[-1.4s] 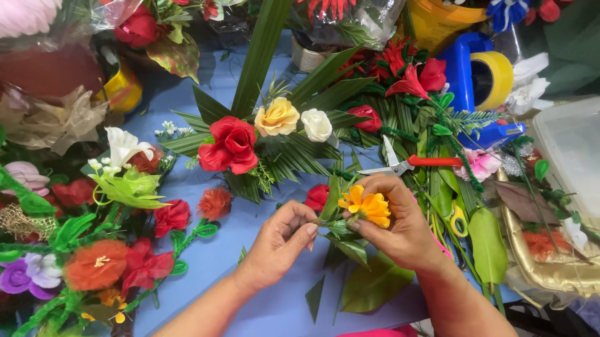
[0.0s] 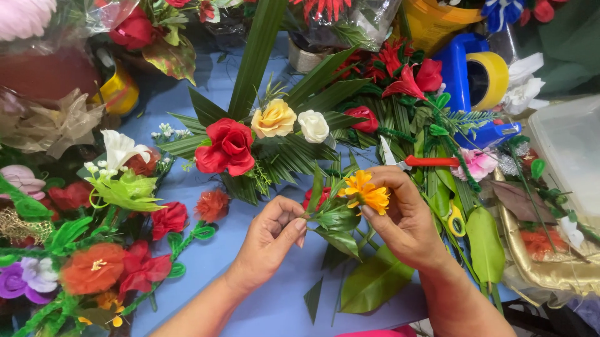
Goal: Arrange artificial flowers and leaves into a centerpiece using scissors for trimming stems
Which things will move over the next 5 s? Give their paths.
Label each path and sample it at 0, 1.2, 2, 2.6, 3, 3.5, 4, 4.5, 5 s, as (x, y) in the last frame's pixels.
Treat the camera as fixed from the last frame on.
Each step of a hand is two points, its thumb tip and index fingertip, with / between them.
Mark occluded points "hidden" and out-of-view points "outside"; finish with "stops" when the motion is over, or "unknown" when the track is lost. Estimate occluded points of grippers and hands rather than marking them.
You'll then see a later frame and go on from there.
orange artificial flower with green leaves: (358, 197) (356, 199) (340, 210) (330, 211) (330, 214) (324, 216) (315, 203) (316, 209) (318, 216)
left hand: (302, 223)/(302, 218) (302, 219)/(302, 216) (307, 222)/(305, 224) (302, 219)/(302, 219) (304, 219)/(307, 220) (307, 220)/(309, 217) (301, 221)/(311, 217) (302, 221)/(309, 219) (309, 233)/(319, 224)
right hand: (369, 208)/(372, 187) (362, 210)/(362, 193) (351, 215)/(338, 208) (351, 226)/(346, 199) (345, 220)/(334, 212) (338, 221)/(327, 214) (360, 214)/(357, 188) (358, 212)/(353, 179) (356, 197)/(344, 189)

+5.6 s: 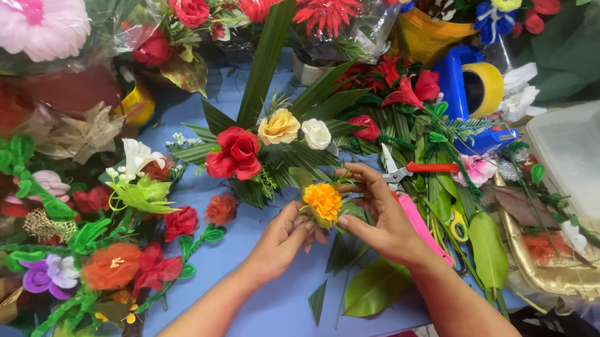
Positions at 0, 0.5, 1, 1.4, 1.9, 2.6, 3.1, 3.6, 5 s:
orange artificial flower with green leaves: (322, 202) (326, 206) (329, 208) (330, 211) (329, 212) (327, 211) (328, 219) (328, 216) (327, 208)
right hand: (340, 218)/(346, 169) (348, 210)/(356, 184) (337, 221)/(333, 189) (345, 210)/(338, 172) (347, 212)/(344, 194) (345, 210)/(339, 201) (339, 217)/(329, 204) (341, 213)/(339, 209) (341, 212)/(343, 205)

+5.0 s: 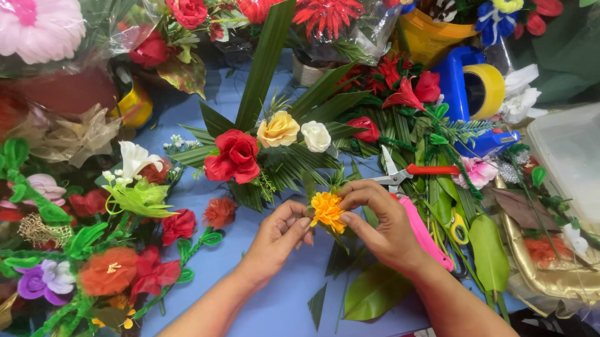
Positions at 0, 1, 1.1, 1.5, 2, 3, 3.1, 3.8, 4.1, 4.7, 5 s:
orange artificial flower with green leaves: (327, 211) (358, 177) (354, 177) (331, 165) (310, 164) (305, 161) (303, 159) (299, 160) (297, 162) (311, 169) (310, 169)
rose and palm leaf centerpiece: (269, 152) (269, 152) (269, 152) (269, 152) (267, 150) (267, 146) (268, 146) (272, 151) (271, 145) (284, 158) (285, 156)
left hand: (308, 220)/(310, 220) (275, 221)/(271, 223) (264, 219)/(256, 216) (225, 195)/(214, 179) (241, 173)/(227, 166) (238, 172)/(234, 168) (244, 173)/(240, 170) (250, 174)/(237, 173) (252, 173)/(239, 166) (244, 181)/(229, 173) (244, 177)/(229, 169)
right hand: (342, 215)/(343, 208) (368, 188)/(370, 186) (364, 188)/(365, 187) (338, 175)/(343, 175) (318, 172)/(320, 172) (311, 169)/(314, 172) (309, 168)/(312, 170) (305, 168)/(308, 167) (306, 171)/(308, 170) (319, 178)/(321, 177) (318, 177)/(320, 176)

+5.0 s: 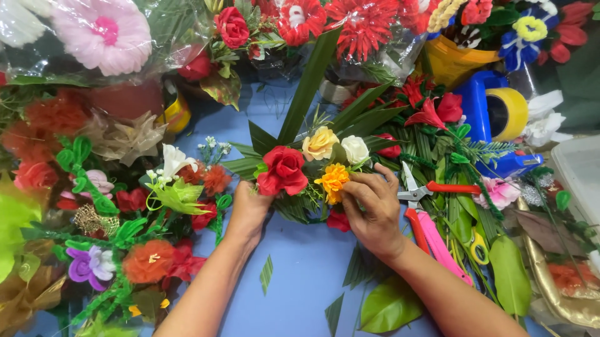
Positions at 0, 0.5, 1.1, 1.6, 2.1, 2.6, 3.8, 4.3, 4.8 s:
orange artificial flower with green leaves: (334, 181) (330, 176) (318, 175) (313, 175) (320, 176) stops
left hand: (268, 186)/(254, 177) (271, 185)/(259, 176) (273, 189)/(263, 179) (275, 189)/(266, 179) (277, 190)/(270, 180) (278, 187)/(271, 176) (274, 186)/(253, 168) (274, 185)/(247, 164) (274, 183)/(239, 158)
right hand: (342, 189)/(344, 188) (337, 184)/(340, 182) (326, 182)/(329, 182) (321, 182)/(323, 182) (328, 185)/(332, 179) (317, 153)/(316, 125) (309, 156)/(310, 146) (341, 151)/(327, 127) (342, 169)/(321, 155)

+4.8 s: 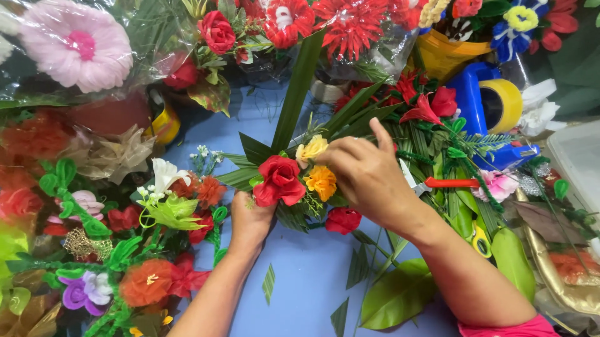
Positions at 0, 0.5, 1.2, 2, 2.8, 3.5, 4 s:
left hand: (272, 188)/(235, 165) (270, 191)/(221, 167) (309, 162)/(313, 145) (291, 164)/(290, 165) (266, 167)/(256, 139) (280, 237)/(265, 223) (259, 227)/(254, 225)
right hand: (342, 171)/(320, 159) (336, 163)/(323, 161) (336, 175)/(322, 169) (341, 163)/(328, 156) (352, 162)/(343, 142) (348, 228)/(345, 222) (365, 220)/(361, 216)

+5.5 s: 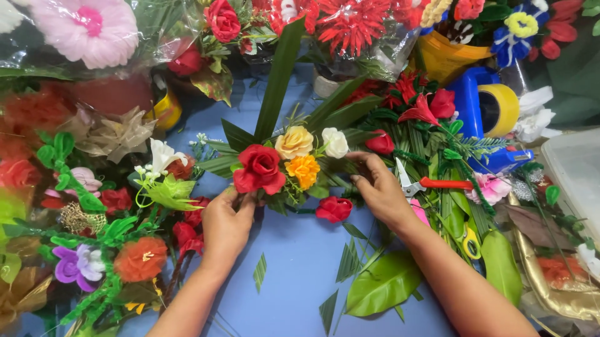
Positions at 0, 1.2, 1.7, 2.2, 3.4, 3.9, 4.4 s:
left hand: (251, 195)/(254, 195) (241, 190)/(236, 184) (245, 187)/(241, 180) (241, 190)/(239, 182) (250, 186)/(242, 183) (253, 179)/(243, 180) (255, 175)/(246, 178)
right hand: (354, 179)/(346, 157) (353, 182)/(348, 170) stops

